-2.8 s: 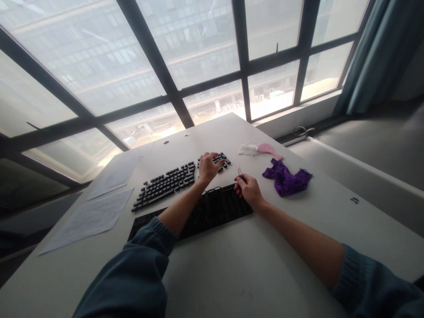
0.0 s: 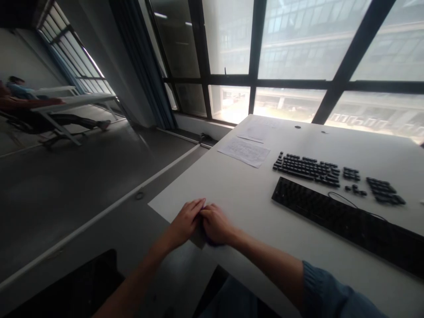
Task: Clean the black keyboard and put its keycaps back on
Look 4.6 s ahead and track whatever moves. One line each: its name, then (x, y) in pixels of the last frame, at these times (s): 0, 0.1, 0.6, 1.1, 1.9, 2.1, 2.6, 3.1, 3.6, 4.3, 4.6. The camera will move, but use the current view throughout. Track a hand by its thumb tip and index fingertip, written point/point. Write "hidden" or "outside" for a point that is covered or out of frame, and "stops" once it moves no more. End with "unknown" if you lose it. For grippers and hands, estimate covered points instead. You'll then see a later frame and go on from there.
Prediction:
purple cleaning cloth: (207, 237) (210, 236) (270, 207) (288, 187) (307, 192) (314, 194) (320, 188) (289, 179) (260, 172) (194, 208) (220, 203)
black keyboard without keycaps: (344, 221) (344, 221) (344, 221) (353, 221) (344, 218) (345, 219) (347, 220) (361, 234) stops
left hand: (200, 215)/(207, 201) (203, 214)/(211, 205) (262, 196)/(263, 189) (277, 202)/(286, 171) (280, 215)/(290, 181) (281, 215)/(289, 180) (280, 217)/(290, 181) (283, 186)/(282, 171) (256, 169)/(258, 162) (189, 210)/(193, 206) (219, 203)/(221, 194)
right hand: (208, 214)/(200, 212) (207, 219)/(199, 216) (279, 201)/(271, 197) (283, 186)/(279, 180) (314, 201)/(307, 195) (322, 200)/(315, 193) (328, 190)/(321, 186) (289, 181)/(283, 181) (263, 176)/(259, 170) (276, 181)/(272, 180) (263, 202)/(255, 188)

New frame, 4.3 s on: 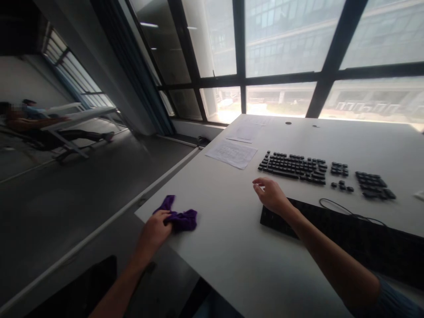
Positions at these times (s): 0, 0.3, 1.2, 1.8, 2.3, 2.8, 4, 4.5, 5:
purple cleaning cloth: (178, 216) (195, 212) (294, 190) (277, 204) (318, 204) (377, 216) (328, 230) (362, 227) outside
black keyboard without keycaps: (344, 240) (344, 240) (341, 233) (336, 230) (338, 230) (336, 230) (333, 227) (329, 229) (314, 219)
left hand: (171, 219)/(176, 215) (192, 212)/(195, 203) (269, 231)/(273, 187) (265, 224)/(268, 183) (267, 224)/(269, 184) (268, 224)/(270, 184) (267, 223)/(271, 185) (265, 219)/(269, 184) (259, 212)/(261, 180)
right hand: (254, 185)/(251, 184) (233, 210)/(226, 196) (293, 190)/(290, 180) (265, 215)/(266, 211) (316, 204)/(313, 197) (378, 211)/(377, 205) (337, 240)/(320, 226) (365, 231)/(356, 215) (423, 233)/(417, 221)

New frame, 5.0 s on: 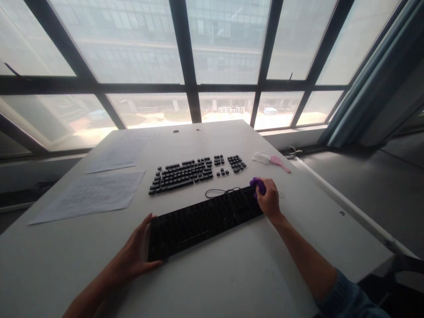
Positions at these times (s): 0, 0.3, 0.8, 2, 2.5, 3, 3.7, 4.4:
purple cleaning cloth: (258, 185) (258, 186) (250, 192) stops

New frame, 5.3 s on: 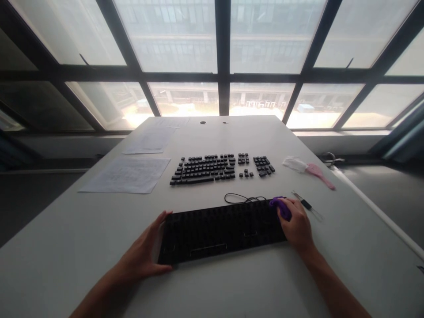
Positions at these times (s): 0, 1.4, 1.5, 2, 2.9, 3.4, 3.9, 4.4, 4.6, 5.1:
purple cleaning cloth: (281, 208) (281, 202) (278, 203) (273, 202) (269, 199) (279, 194) (282, 196) (296, 193) (288, 198) (291, 194)
black keyboard without keycaps: (229, 230) (230, 221) stops
left hand: (171, 262)/(164, 214) (176, 247)/(174, 208) (176, 246)/(174, 207) (176, 241)/(173, 204) stops
right hand: (279, 208)/(277, 200) (278, 203)/(274, 196) (276, 203)/(272, 196) (274, 204)/(268, 196) (270, 201)/(267, 196) (279, 195)/(275, 189) (280, 197)/(276, 191) (295, 192)/(291, 186) (289, 197)/(285, 192) (291, 193)/(288, 187)

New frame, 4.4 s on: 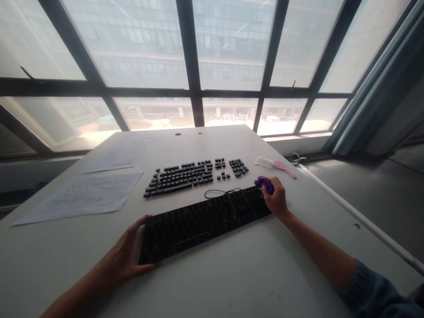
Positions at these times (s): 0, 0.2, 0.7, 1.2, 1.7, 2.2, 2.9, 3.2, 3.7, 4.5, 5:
purple cleaning cloth: (265, 185) (260, 191) (262, 187) (263, 183) (261, 187) (257, 190) (260, 187) (262, 188) (250, 199) (245, 195) (243, 198)
right hand: (264, 184)/(260, 180) (261, 190)/(257, 187) (262, 186)/(259, 182) (263, 184)/(260, 176) (260, 187)/(257, 181) (257, 191)/(253, 185) (260, 189)/(256, 182) (261, 189)/(258, 183) (251, 200)/(245, 192) (246, 198)/(241, 187) (243, 201)/(236, 193)

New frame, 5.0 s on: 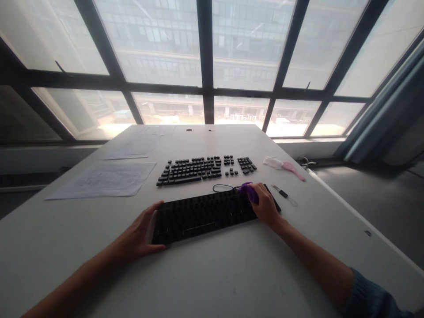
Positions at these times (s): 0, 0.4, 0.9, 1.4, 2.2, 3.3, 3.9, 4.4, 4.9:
purple cleaning cloth: (250, 193) (241, 200) (242, 200) (263, 189) (268, 190) (179, 216) (185, 201) (159, 217) (160, 239)
left hand: (163, 242)/(161, 203) (163, 242)/(161, 203) (163, 242)/(161, 203) (163, 242)/(160, 203) (163, 242)/(161, 203) (163, 243)/(160, 203) (164, 249)/(156, 202) (165, 250)/(149, 202) (163, 251)/(151, 201)
right hand: (250, 197)/(244, 188) (243, 205)/(235, 197) (244, 205)/(236, 197) (266, 192)/(261, 185) (269, 193)/(267, 188) (181, 226)/(174, 214) (189, 201)/(184, 198) (160, 218)/(153, 215) (167, 248)/(157, 245)

